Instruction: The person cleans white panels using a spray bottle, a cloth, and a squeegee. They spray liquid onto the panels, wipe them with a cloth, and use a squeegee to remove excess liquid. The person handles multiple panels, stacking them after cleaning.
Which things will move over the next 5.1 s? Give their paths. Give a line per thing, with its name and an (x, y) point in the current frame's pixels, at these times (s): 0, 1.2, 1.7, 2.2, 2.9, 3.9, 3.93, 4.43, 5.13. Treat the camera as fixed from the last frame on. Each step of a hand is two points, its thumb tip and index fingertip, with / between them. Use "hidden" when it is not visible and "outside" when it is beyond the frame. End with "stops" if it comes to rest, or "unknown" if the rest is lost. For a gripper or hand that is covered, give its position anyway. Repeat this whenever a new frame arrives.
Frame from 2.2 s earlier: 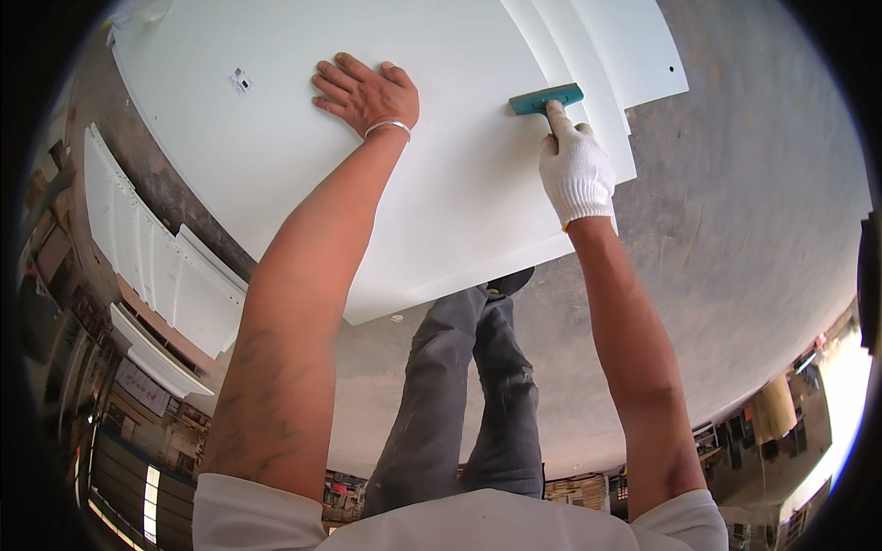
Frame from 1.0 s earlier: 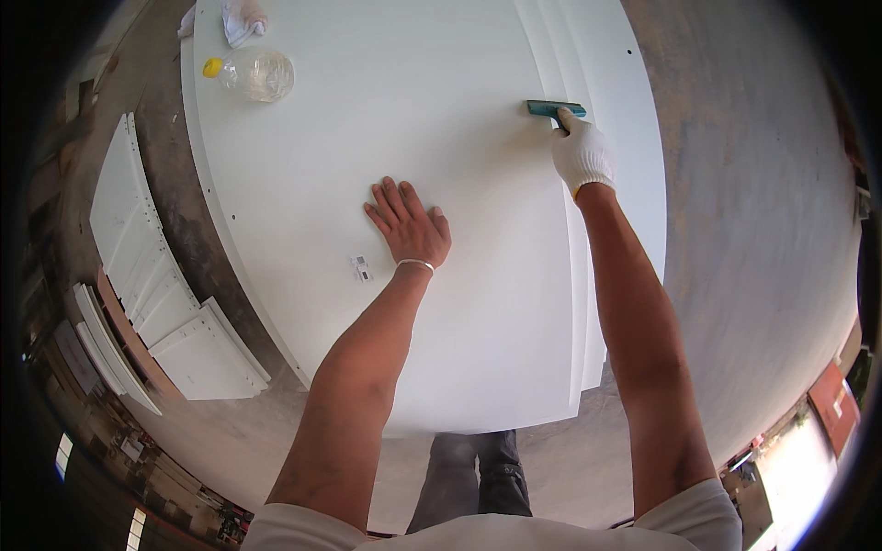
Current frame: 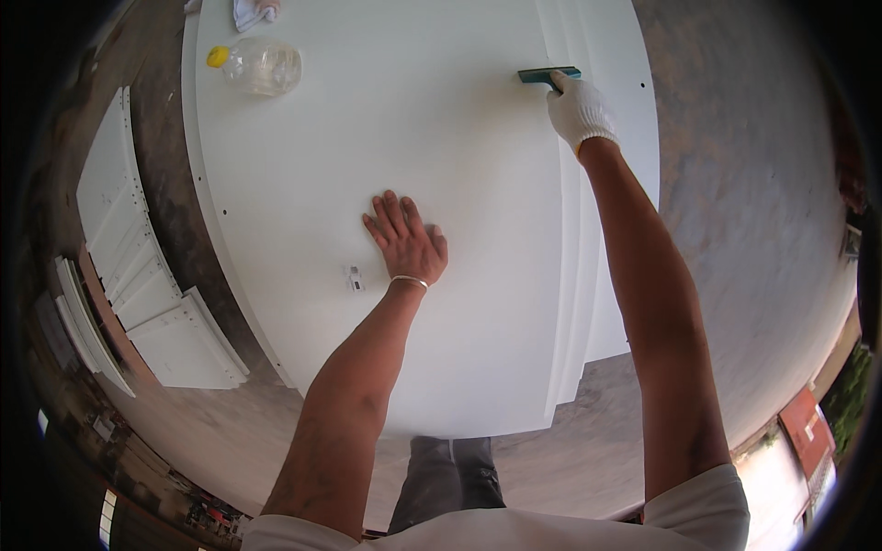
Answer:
teal hand scraper (squeegee): (550, 77) (534, 4) (541, 5) outside (688, 268) (683, 75) (695, 92) (568, 433) (470, 450)
left hand: (432, 229)/(403, 199) (441, 238)/(411, 205) (443, 239)/(414, 205) (440, 239)/(410, 205) (434, 233)/(404, 202) (427, 224)/(400, 194) (426, 223)/(400, 193) (417, 195)/(396, 170) (366, 431)/(359, 413)
right hand: (553, 93)/(554, 79) (540, 10)/(536, 4) (547, 13)/(545, 5) outside (674, 280)/(680, 270) (658, 96)/(660, 78) (687, 114)/(690, 94) (557, 446)/(572, 437) (466, 467)/(482, 449)

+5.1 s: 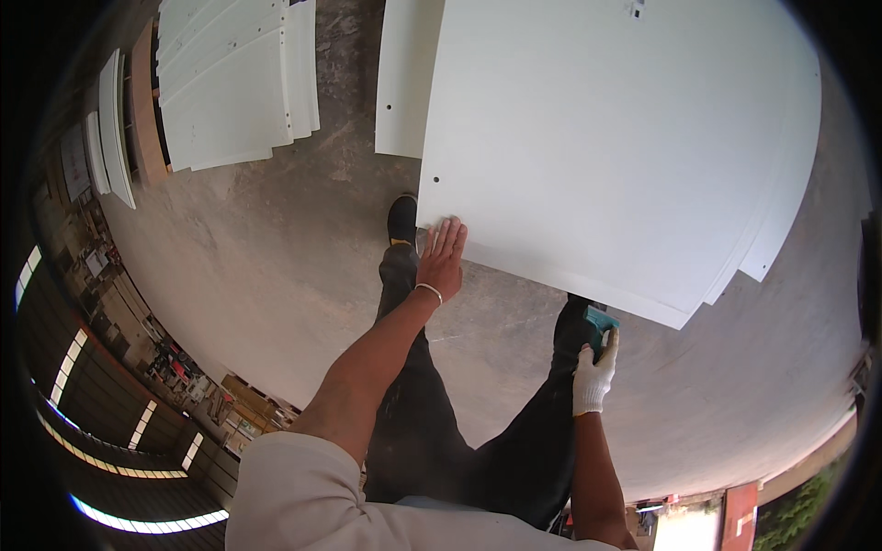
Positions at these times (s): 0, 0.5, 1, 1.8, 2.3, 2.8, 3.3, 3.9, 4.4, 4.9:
teal hand scraper (squeegee): (599, 324) (427, 304) (435, 261) (445, 230) (439, 231) (428, 229) (422, 205) (436, 68) (333, 78) outside
left hand: (453, 259)/(461, 226) (444, 270)/(456, 244) (333, 302)/(338, 295) (360, 322)/(360, 314) (364, 319)/(365, 314) (368, 313)/(373, 310) (358, 305)/(363, 299) (319, 231)/(328, 225) (248, 199)/(260, 197) (252, 169)/(259, 173)
right hand: (588, 347)/(615, 328) (457, 325)/(485, 304) (471, 285)/(483, 256) (495, 257)/(475, 224) (490, 258)/(472, 227) (477, 254)/(463, 223) (454, 238)/(459, 207) (453, 103)/(466, 77) (372, 116)/(401, 91) (401, 7)/outside

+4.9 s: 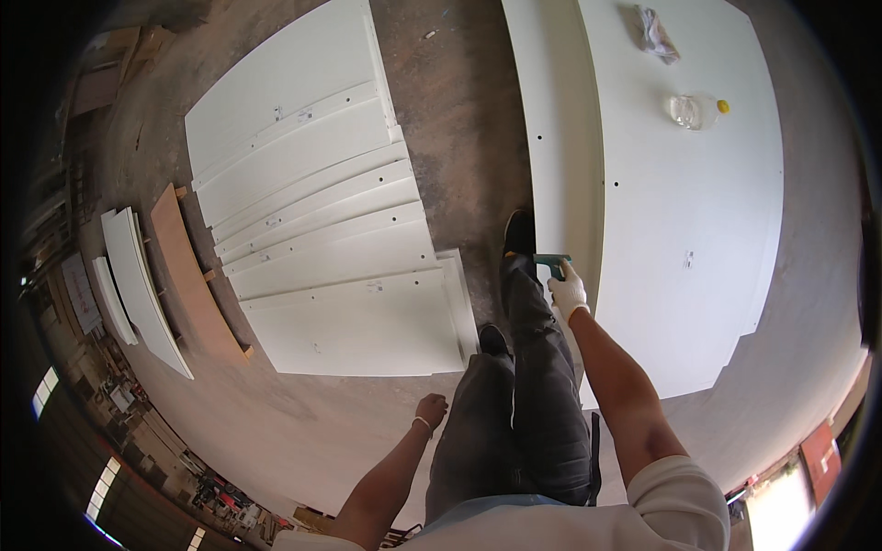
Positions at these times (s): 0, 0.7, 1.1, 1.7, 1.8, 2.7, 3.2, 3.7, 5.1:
teal hand scraper (squeegee): (554, 262) (476, 109) (465, 33) (452, 4) stops
left hand: (443, 399)/(446, 399) (392, 275)/(393, 279) (352, 159)/(360, 165) (251, 212)/(254, 211) (234, 194)/(238, 196) outside outside unknown
right hand: (555, 281)/(563, 258) (478, 119)/(470, 116) (463, 63)/(458, 60) (557, 183)/(551, 184) (551, 248)/(546, 242) (363, 243)/(381, 229) (316, 170)/(332, 165) (341, 203)/(349, 197) (645, 54)/(640, 72)

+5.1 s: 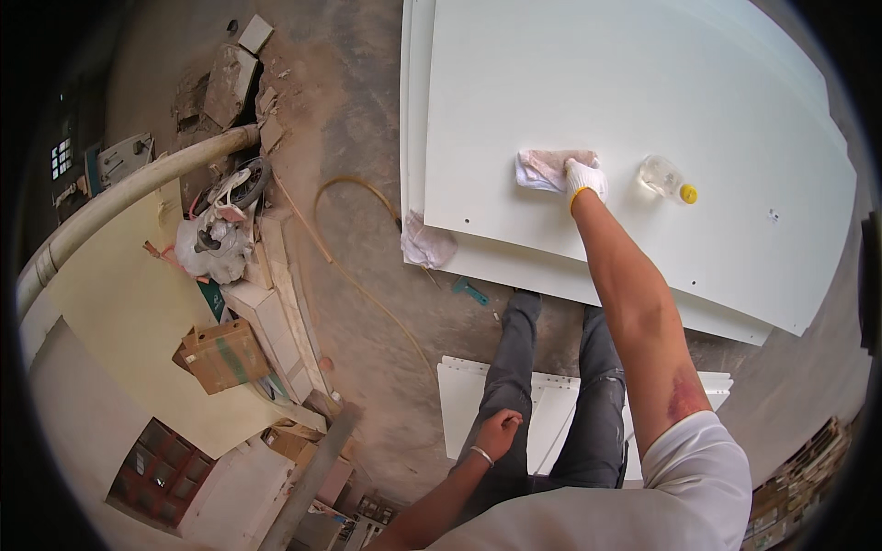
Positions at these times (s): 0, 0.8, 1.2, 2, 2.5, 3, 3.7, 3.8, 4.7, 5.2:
clear plastic bottle with yellow cap: (663, 179) (663, 179) (663, 179) (663, 179) (665, 176) (680, 218) (530, 258) (512, 266) (433, 285) (424, 284)
folded white cloth with brown stain: (554, 169) (587, 258) (625, 277) (652, 289) (703, 273) (698, 260) (592, 254) (586, 255) (436, 60) (441, 64)
left hand: (518, 417)/(520, 415) (536, 319)/(539, 299) (601, 289)/(594, 265) (667, 303)/(655, 299) (644, 178)/(649, 139) (655, 214)/(668, 215) (526, 273)/(523, 252) (513, 281)/(499, 262) (442, 287)/(432, 290) (429, 286)/(422, 292)
right hand: (567, 161)/(583, 164) (605, 278)/(588, 241) (602, 362)/(612, 298) (630, 310)/(634, 278) (698, 289)/(694, 265) (710, 262)/(688, 242) (624, 250)/(586, 237) (627, 249)/(608, 236) (428, 79)/(423, 73) (461, 87)/(445, 76)

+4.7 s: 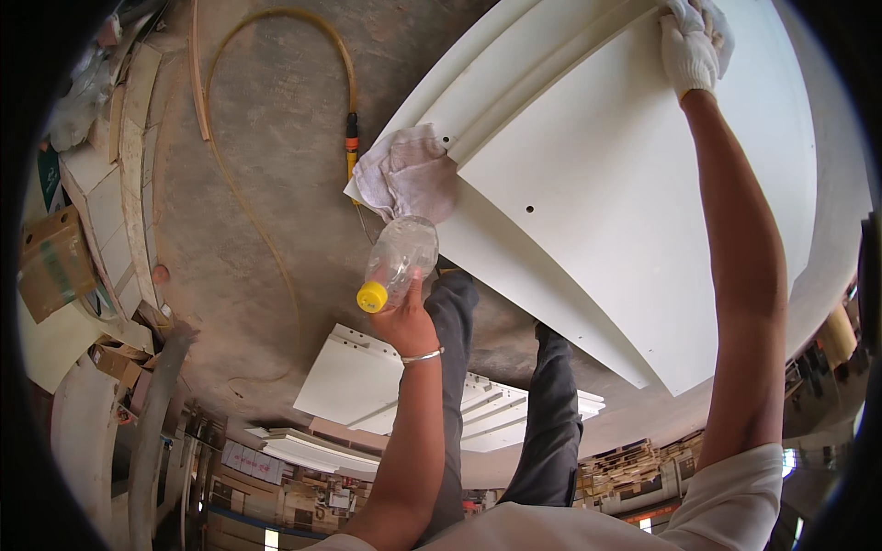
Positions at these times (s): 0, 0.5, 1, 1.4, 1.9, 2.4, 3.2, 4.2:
clear plastic bottle with yellow cap: (400, 259) (388, 255) (398, 255) (392, 234) (386, 238) (392, 230) (386, 238) (377, 271)
folded white cloth with brown stain: (700, 25) (676, 20) (633, 33) outside outside hidden (582, 60) (469, 154)
left hand: (417, 269)/(388, 262) (400, 264)/(375, 262) (415, 265)/(385, 260) (410, 247)/(375, 240) (403, 247)/(368, 242) (407, 244)/(371, 237) (402, 246)/(372, 241) (391, 278)/(366, 276)
right hand: (644, 8)/outside (643, 45)/(634, 14) (625, 48)/(606, 16) outside outside unknown

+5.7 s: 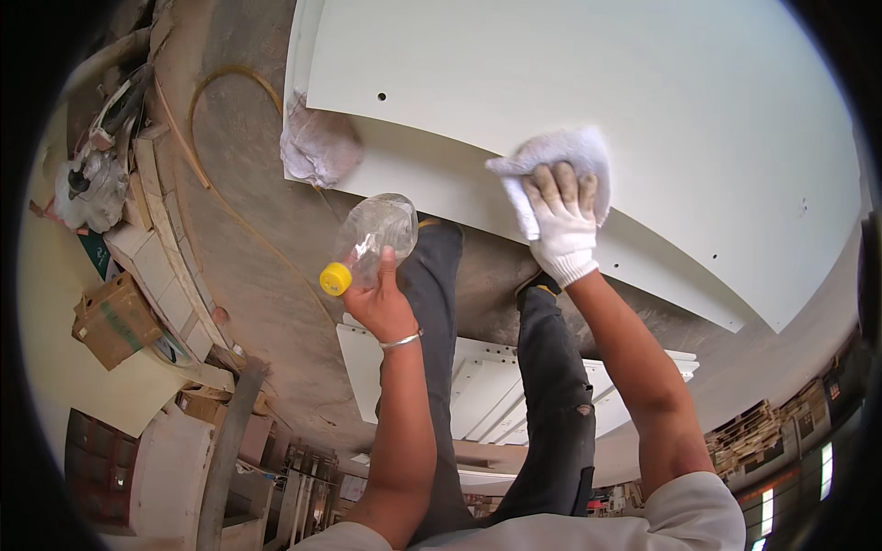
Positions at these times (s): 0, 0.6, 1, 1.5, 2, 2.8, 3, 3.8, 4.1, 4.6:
clear plastic bottle with yellow cap: (373, 240) (452, 280) (457, 265) (501, 267) (547, 306) (515, 298) (506, 307) (485, 318) (477, 305) (495, 298)
folded white cloth with brown stain: (555, 174) (720, 273) (525, 150) (679, 219) (708, 258) (704, 267) (614, 205) (558, 181) (627, 215) (615, 201)
left hand: (382, 246)/(360, 243) (461, 297)/(434, 278) (459, 292)/(443, 257) (498, 292)/(492, 250) (540, 330)/(543, 298) (509, 325)/(505, 291) (498, 328)/(497, 296) (485, 340)/(476, 309) (479, 329)/(465, 296) (490, 321)/(483, 291)
right hand: (541, 216)/(534, 182) (695, 268)/(713, 254) (513, 184)/(515, 146) (656, 218)/(684, 207) (682, 255)/(704, 245) (676, 267)/(693, 251) (590, 225)/(604, 194) (541, 213)/(549, 178) (608, 236)/(616, 210) (590, 225)/(599, 192)

